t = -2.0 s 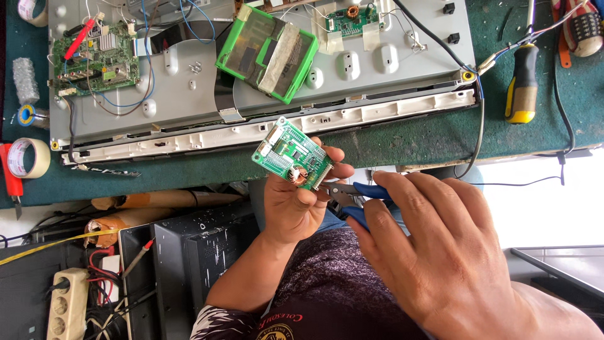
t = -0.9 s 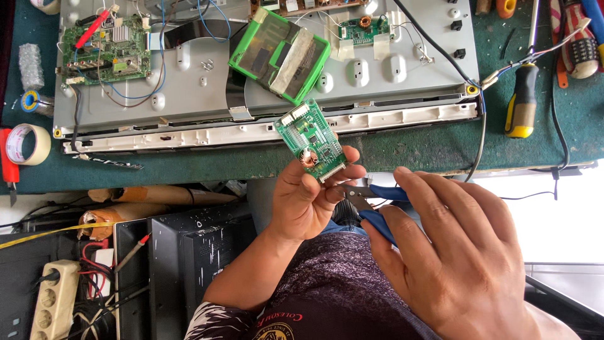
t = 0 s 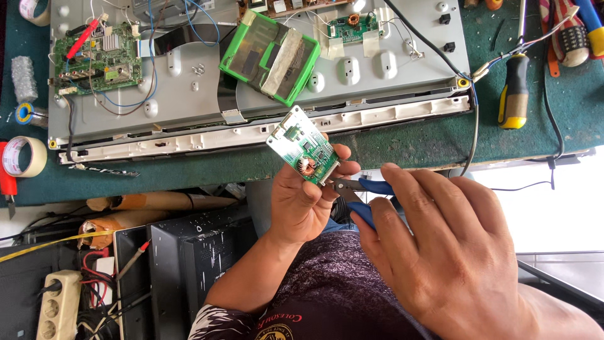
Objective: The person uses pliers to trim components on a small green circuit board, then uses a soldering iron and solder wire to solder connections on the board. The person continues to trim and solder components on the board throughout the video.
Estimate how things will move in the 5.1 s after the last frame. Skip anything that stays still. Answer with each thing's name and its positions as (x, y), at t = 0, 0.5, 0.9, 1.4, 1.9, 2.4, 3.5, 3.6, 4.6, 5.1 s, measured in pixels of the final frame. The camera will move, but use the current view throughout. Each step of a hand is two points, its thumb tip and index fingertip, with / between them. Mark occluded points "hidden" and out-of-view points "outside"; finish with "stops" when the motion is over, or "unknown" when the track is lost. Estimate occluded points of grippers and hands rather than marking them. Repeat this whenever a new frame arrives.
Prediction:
small green circuit board: (303, 146) (303, 148) (307, 149) (309, 142) (310, 147) (307, 149) (310, 145) (311, 145) (319, 146) (316, 159)
blue-handled cutting pliers: (359, 195) (359, 195) (363, 196) (377, 201) (375, 201) (373, 196) (371, 190) (371, 190) (543, 142) (574, 74)
left hand: (311, 187)/(328, 148) (312, 190)/(324, 145) (315, 191)/(329, 145) (308, 178)/(327, 154) (308, 185)/(336, 158) (308, 189)/(335, 156) (315, 186)/(331, 149) (316, 186)/(332, 148) (310, 172)/(320, 160) (303, 174)/(315, 165)
right hand: (353, 214)/(384, 211) (355, 216)/(386, 212) (360, 211)/(391, 217) (364, 222)/(396, 216) (361, 222)/(391, 220) (357, 214)/(388, 218) (361, 206)/(390, 213) (362, 206)/(391, 212) (582, 140)/(561, 150) (600, 51)/(602, 53)

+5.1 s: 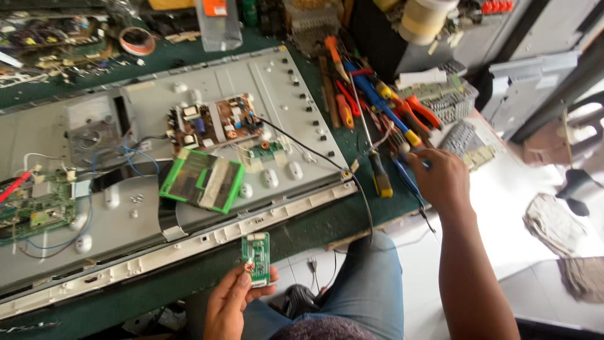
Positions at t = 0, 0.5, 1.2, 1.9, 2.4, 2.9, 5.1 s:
small green circuit board: (256, 259) (246, 249) (239, 254) (243, 252) (247, 250) (284, 246) (280, 244)
orange soldering iron: (332, 47) (332, 47) (332, 47) (335, 43) hidden hidden (368, 269)
left hand: (246, 276)/(256, 265) (227, 257)/(243, 255) (221, 262)/(235, 258) (224, 257)/(242, 258) (227, 259)/(239, 251) (270, 247)/(275, 262) (36, 308)/(15, 284)
right hand: (409, 155)/(412, 155) (351, 91)/(358, 92) (347, 102)/(344, 95) (332, 45)/(344, 49) unknown

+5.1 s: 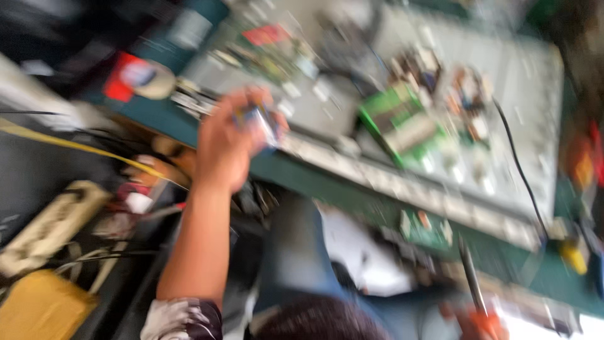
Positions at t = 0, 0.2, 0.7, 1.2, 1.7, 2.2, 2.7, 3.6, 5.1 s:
orange soldering iron: (484, 321) (453, 314) (466, 333) (462, 304) (495, 329) (495, 241) (477, 219) (481, 312) (461, 315)
blue and yellow solder wire spool: (260, 123) (375, 283) (411, 313) (398, 312) (392, 316) (391, 271) (397, 301) (385, 284) (381, 260)
left hand: (271, 135)/(267, 108) (378, 302)/(388, 271) (413, 331)/(420, 293) (395, 329)/(405, 292) (391, 312)/(409, 299) (383, 276)/(397, 216) (393, 309)/(405, 246) (410, 294)/(408, 288) (401, 256)/(400, 256)
right hand: (484, 301)/(443, 308) outside (422, 339)/outside (412, 332)/(447, 329) (434, 339)/outside (449, 248)/(466, 247) (445, 234)/(456, 230) (434, 331)/outside outside

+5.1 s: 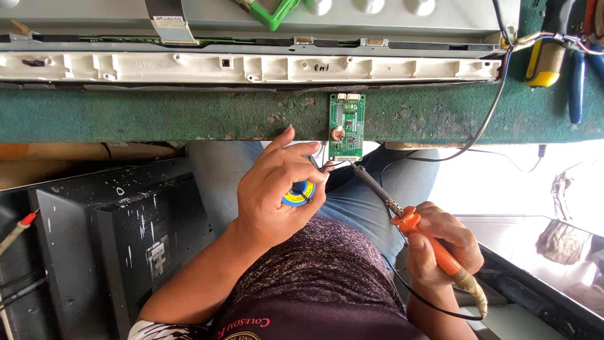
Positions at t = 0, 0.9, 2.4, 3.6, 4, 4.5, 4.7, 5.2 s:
orange soldering iron: (408, 220) (406, 219) (408, 222) (407, 219) (411, 221) (444, 231) stops
blue and yellow solder wire spool: (297, 192) (301, 191) (306, 192) (313, 190) (313, 191) (292, 175) (298, 173) (302, 174)
left hand: (323, 174)/(320, 178) (323, 172)/(319, 178) (327, 171)/(326, 176) (331, 169)/(331, 172) (331, 168)/(331, 174) (322, 166)/(322, 171) (329, 166)/(328, 168) (328, 165)/(327, 166)
right hand: (418, 238)/(425, 230) (415, 236)/(421, 228) (420, 236)/(425, 232) (417, 235)/(423, 228) (426, 239)/(431, 232) (461, 251)/(468, 243) stops

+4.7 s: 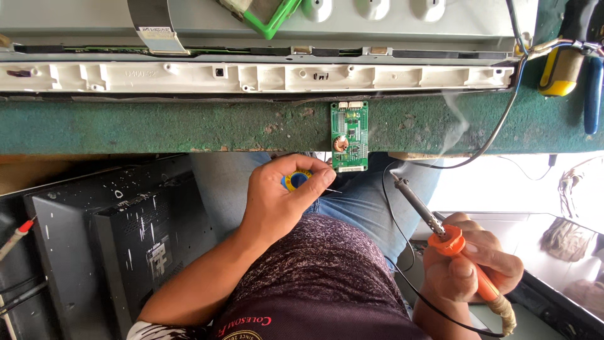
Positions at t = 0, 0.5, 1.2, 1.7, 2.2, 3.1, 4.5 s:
orange soldering iron: (447, 240) (449, 242) (451, 250) (417, 230) (451, 225) (399, 232) (403, 232)
blue and yellow solder wire spool: (297, 181) (301, 182) (296, 180) (319, 245) (296, 215) (300, 200) (309, 198)
left hand: (330, 174)/(328, 175) (329, 173)/(327, 174) (326, 170)/(326, 174) (357, 251)/(347, 240) (332, 202)/(318, 203) (330, 182)/(317, 183) (336, 179)/(324, 179)
right hand: (465, 263)/(472, 253) (466, 265)/(473, 256) (470, 276)/(477, 265) (392, 265)/(413, 258) (441, 268)/(448, 249) (406, 255)/(412, 242) (411, 255)/(415, 243)

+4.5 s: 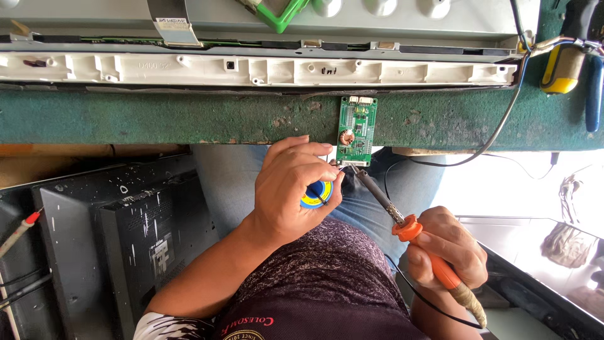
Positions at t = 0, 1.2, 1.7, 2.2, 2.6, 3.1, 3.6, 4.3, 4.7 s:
small green circuit board: (357, 131) (357, 131) (357, 131) (357, 131) (355, 136) (393, 173) (375, 237) (369, 230) (367, 236)
orange soldering iron: (408, 229) (412, 238) (480, 260) (465, 250) (475, 262) (521, 245) (519, 222) (499, 185) (504, 191)
blue and yellow solder wire spool: (316, 193) (291, 192) (263, 118) (267, 116) stops
left hand: (343, 174)/(332, 173) (324, 173)/(310, 176) (289, 134)/(268, 109) (392, 198)/(344, 154) (355, 176)/(344, 134) (367, 199)/(390, 166) (353, 277)/(360, 255) (339, 265)/(372, 220) (339, 272)/(382, 221)
right hand: (416, 250)/(420, 239) (434, 255)/(430, 259) (496, 250)/(486, 251) (481, 261)/(481, 259) (492, 276)/(489, 270) (492, 262)/(523, 274) (423, 278)/(512, 284) (414, 244)/(491, 233) (414, 251)/(494, 240)

